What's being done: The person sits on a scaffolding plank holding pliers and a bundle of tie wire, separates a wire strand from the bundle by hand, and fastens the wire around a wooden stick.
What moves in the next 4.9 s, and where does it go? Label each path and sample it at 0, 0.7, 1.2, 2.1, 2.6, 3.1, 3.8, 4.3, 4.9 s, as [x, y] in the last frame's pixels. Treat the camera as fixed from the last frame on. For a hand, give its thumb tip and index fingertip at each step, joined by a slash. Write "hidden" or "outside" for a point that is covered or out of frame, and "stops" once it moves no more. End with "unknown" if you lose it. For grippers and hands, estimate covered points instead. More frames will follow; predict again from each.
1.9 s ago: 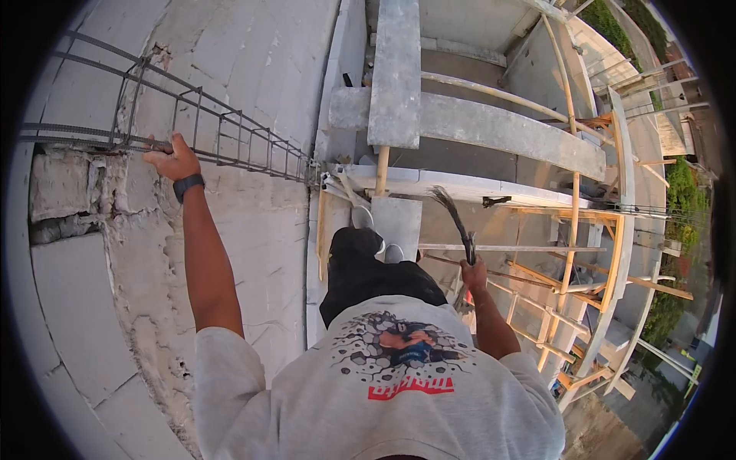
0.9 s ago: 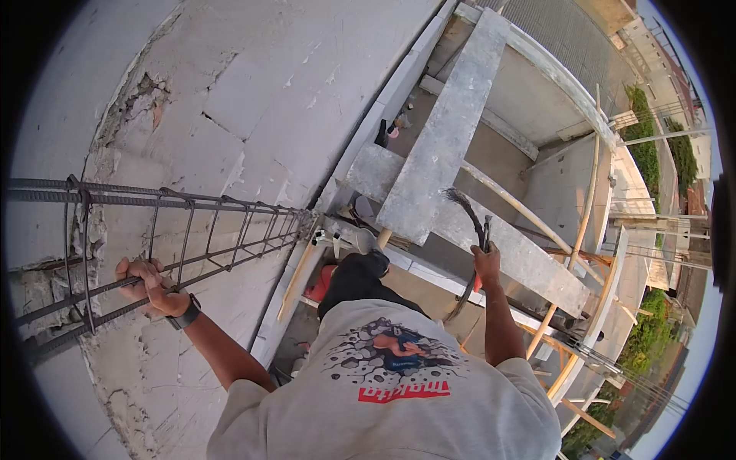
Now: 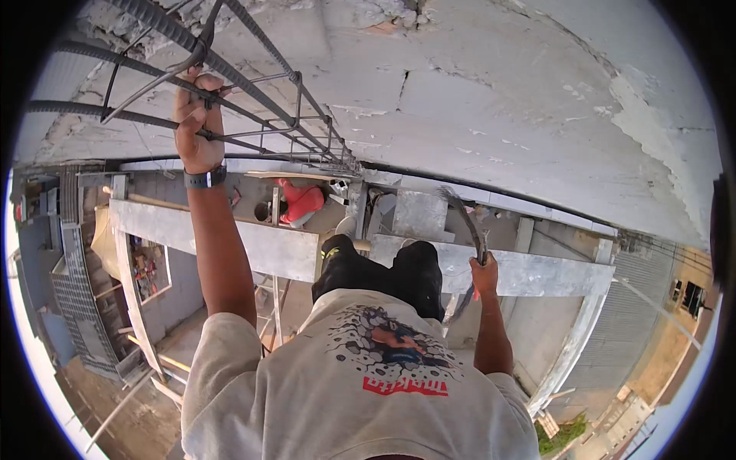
bundle of dark tie wire: [478, 245] [425, 211] [360, 215] [292, 219] [292, 230] [291, 225] [285, 224] [295, 251] [280, 234]
orange-handled pliers: [481, 274] [442, 217] [375, 219] [302, 222] [294, 231] [294, 226] [293, 224] [301, 251] [290, 235]
left hand: [193, 116]/[199, 67] [163, 116]/[177, 81] [234, 157]/[200, 125] [281, 278]/[270, 278] [277, 276]/[273, 276] [275, 276]/[273, 275] [282, 275]/[280, 274] stops
right hand: [471, 258]/[479, 262] [441, 225]/[446, 220] [361, 221]/[361, 213] [294, 225]/[296, 223] [286, 234]/[287, 232] [286, 233]/[288, 228] [289, 227]/[291, 227] [298, 256]/[299, 254] [287, 238]/[288, 236]

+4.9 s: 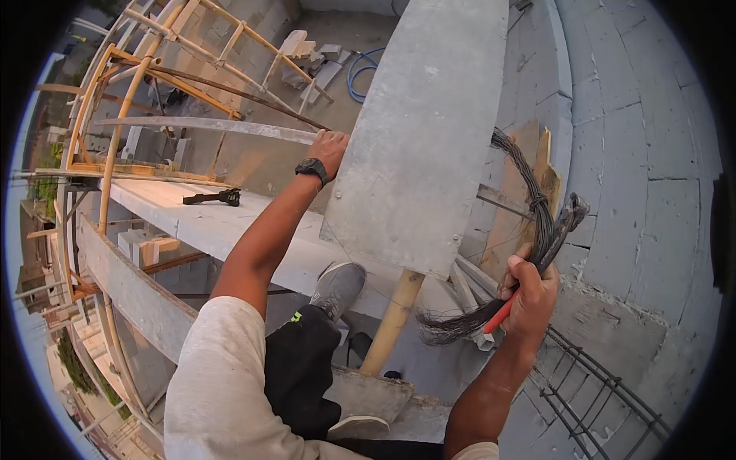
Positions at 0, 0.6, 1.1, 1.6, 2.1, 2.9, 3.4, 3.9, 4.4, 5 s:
bundle of dark tie wire: [543, 236] [595, 314] [600, 310] [607, 330] [591, 318] [583, 310] [575, 297] [572, 300] [583, 311] [604, 294]
orange-handled pliers: [531, 274] [586, 345] [592, 349] [598, 373] [583, 358] [579, 353] [574, 337] [569, 341] [577, 351] [596, 338]
grey scaffolding plank: [428, 121] [429, 134] [457, 116] [453, 103] [432, 129] [445, 157] [461, 167] [465, 176] [468, 172] [466, 133]
left hand: [348, 151]/[348, 140] [344, 138]/[366, 146] [375, 151]/[391, 161] [365, 138]/[371, 157] [349, 141]/[359, 151] [381, 161]/[391, 169] [401, 172]/[411, 181] [408, 172]/[416, 183] [414, 175]/[393, 158] [442, 174]/[413, 133]
right hand: [522, 258]/[523, 259] [581, 332]/[578, 319] [584, 341]/[583, 325] [584, 363]/[585, 349] [573, 345]/[573, 339] [560, 339]/[563, 332] [556, 327]/[559, 320] [550, 331]/[554, 326] [558, 341]/[563, 335] [576, 323]/[578, 321]

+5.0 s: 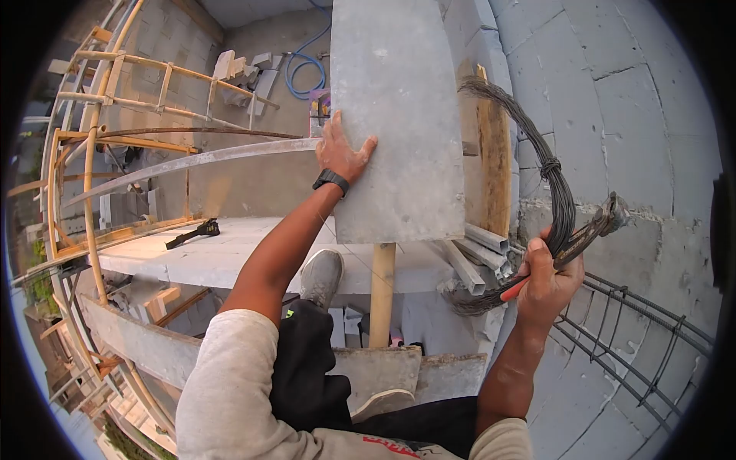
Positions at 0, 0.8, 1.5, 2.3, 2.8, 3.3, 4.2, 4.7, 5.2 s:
bundle of dark tie wire: [562, 201] [539, 222] [552, 261] [614, 311] outside hidden hidden [621, 273] [572, 233]
orange-handled pliers: [569, 251] [524, 299] [548, 329] [589, 367] [520, 7] hidden hidden [613, 332] [591, 274]
left hand: [374, 140]/[336, 112] [234, 338]/[229, 352] [254, 338]/[227, 359] [265, 346]/[233, 361] [270, 352]/[236, 365] [270, 354]/[232, 363] [259, 338]/[229, 353] [131, 283]/[131, 269] [346, 209]/[358, 206]
right hand: [540, 239]/[543, 237] [511, 257]/[514, 243] [519, 291]/[526, 279] [572, 313]/[578, 311] outside outside [657, 350]/[667, 251] [586, 302]/[587, 292] [558, 253]/[563, 246]

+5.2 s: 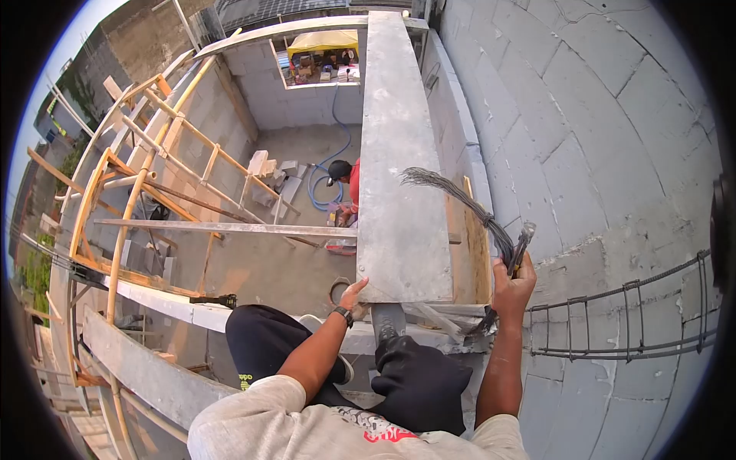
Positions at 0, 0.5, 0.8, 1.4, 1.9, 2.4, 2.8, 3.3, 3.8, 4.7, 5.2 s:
bundle of dark tie wire: [505, 247] [516, 259] [506, 252] [425, 66] [372, 249] [348, 263] [345, 263] [338, 266] [300, 286] [296, 279] [289, 272]
orange-handled pliers: [516, 259] [525, 283] [518, 269] [449, 84] [388, 252] [423, 175] [408, 193] stops
left hand: [365, 277]/[373, 279] [362, 282]/[362, 283] [355, 281]/[353, 284] [300, 212]/[297, 208] [337, 208]/[342, 216] [323, 205]/[330, 217] [319, 207]/[327, 221] [281, 190]/[295, 209] [244, 204]/[255, 230] [269, 212]/[269, 235] [255, 216]/[252, 236]
right hand: [499, 260]/[502, 258] [508, 278]/[512, 274] [501, 266]/[504, 263] [441, 90]/[448, 80] [387, 248]/[380, 242] [418, 181]/[429, 170] [407, 217]/[421, 202] [369, 284]/[380, 278] [305, 317]/[337, 299] [294, 299]/[325, 296] [294, 288]/[323, 289]

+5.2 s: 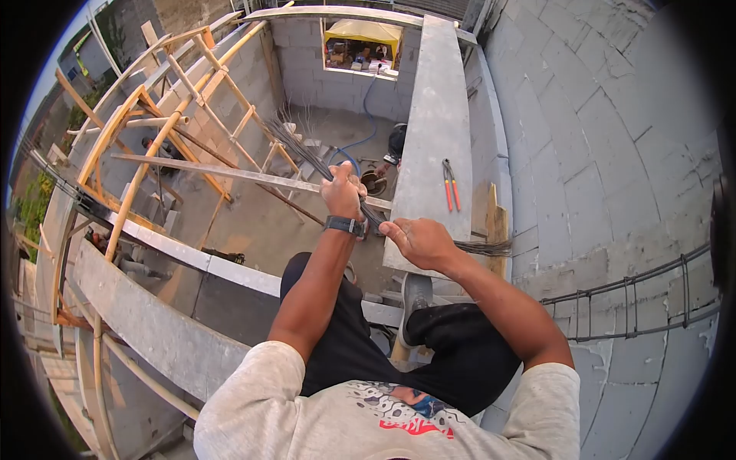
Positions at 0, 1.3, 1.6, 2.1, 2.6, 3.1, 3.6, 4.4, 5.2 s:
bundle of dark tie wire: [373, 216] [365, 208] [365, 203] [368, 200] [350, 183] [355, 200] [339, 209] [347, 195] [374, 172]
left hand: [347, 160]/[339, 177] [328, 161]/[323, 169] [332, 159]/[332, 169] [337, 156]/[335, 175] [363, 161]/[355, 178] [280, 152]/[286, 158] [236, 160]/[244, 170] [212, 173]/[233, 166] [415, 193]/[406, 182]
right hand: [383, 228]/[398, 238] [377, 224]/[389, 220] [378, 214]/[390, 220] [382, 208]/[390, 219] [392, 218]/[404, 235] [421, 226]/[434, 235] [430, 237]/[446, 239] [436, 222]/[443, 245] [419, 206]/[425, 214]

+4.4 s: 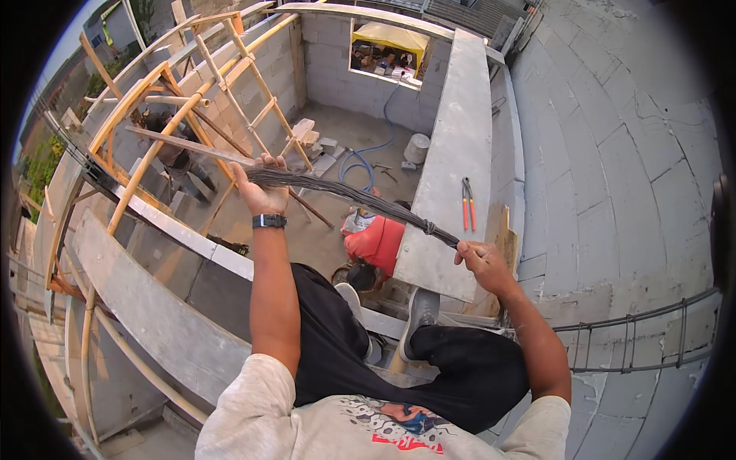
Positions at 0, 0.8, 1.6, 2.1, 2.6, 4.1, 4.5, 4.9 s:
bundle of dark tie wire: [374, 204] [404, 184] [410, 200] [408, 192] [408, 190] [338, 212] [184, 210] [148, 311]
thin wire strand: hidden hidden hidden hidden hidden [445, 235] [522, 174] [497, 179]
left hand: [233, 161]/[257, 157] [443, 211]/[434, 198] [379, 163]/[370, 153] [406, 181]/[388, 161] [417, 196]/[396, 167] [280, 161]/[283, 162] [134, 189]/[139, 191] [141, 299]/[140, 304]
right hand: [460, 243]/[461, 265] [445, 224]/[447, 233] [465, 246]/[465, 238] [441, 239]/[454, 230] [452, 226]/[463, 223] [489, 260]/[483, 257] [553, 248]/[546, 245] [534, 230]/[527, 222]

